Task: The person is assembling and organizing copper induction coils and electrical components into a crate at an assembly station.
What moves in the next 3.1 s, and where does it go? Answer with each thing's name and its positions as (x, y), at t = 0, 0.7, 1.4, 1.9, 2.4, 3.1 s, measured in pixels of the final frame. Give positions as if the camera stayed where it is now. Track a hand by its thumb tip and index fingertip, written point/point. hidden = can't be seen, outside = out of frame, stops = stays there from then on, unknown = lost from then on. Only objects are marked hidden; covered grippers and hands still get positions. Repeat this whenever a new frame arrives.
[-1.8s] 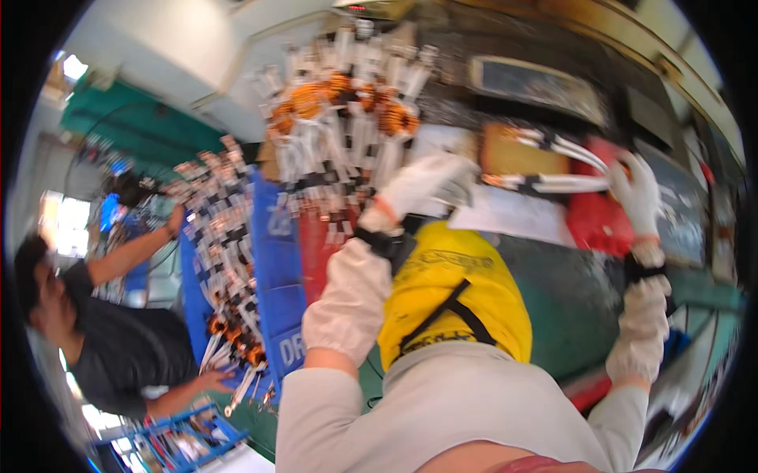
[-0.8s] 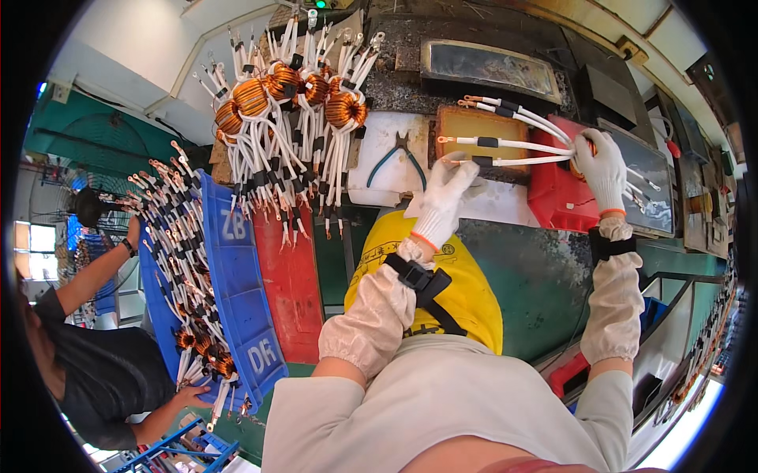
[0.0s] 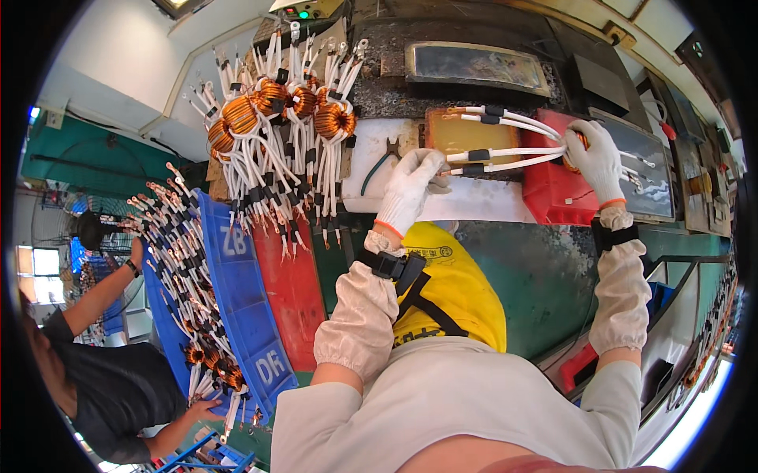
copper toroidal coil with white leads: (568, 149) (575, 147) (584, 164) stops
left hand: (435, 153)/(440, 155) (538, 154)/(545, 124) (547, 155)/(547, 136) (545, 155)/(547, 135) (542, 153)/(545, 134) (541, 157)/(552, 141)
right hand: (570, 134)/(573, 130) (587, 163)/(577, 125) (592, 181)/(583, 144) stops

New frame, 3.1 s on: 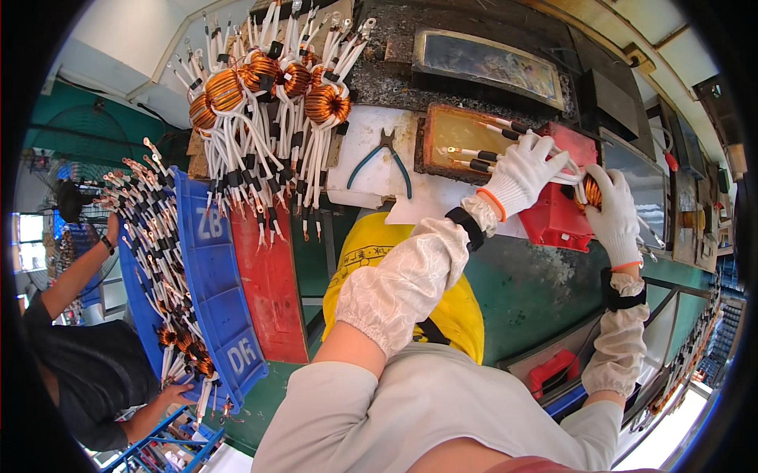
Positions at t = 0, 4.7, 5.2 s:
left hand: (545, 171)/(560, 157) (523, 144)/(525, 147) (531, 124)/(534, 126)
right hand: (595, 205)/(592, 168) (585, 187)/(587, 155) (588, 184)/(586, 149)

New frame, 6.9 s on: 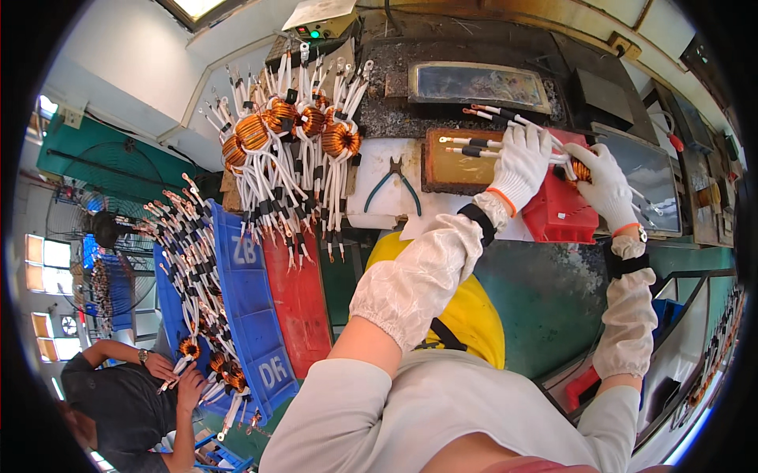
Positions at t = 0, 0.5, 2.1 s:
copper toroidal coil with white leads: (576, 168) (581, 164) (595, 193)
left hand: (538, 151)/(539, 129) (547, 171)/(557, 143) (381, 281)/(374, 272)
right hand: (587, 181)/(571, 147) (589, 181)/(583, 139) (529, 303)/(527, 297)

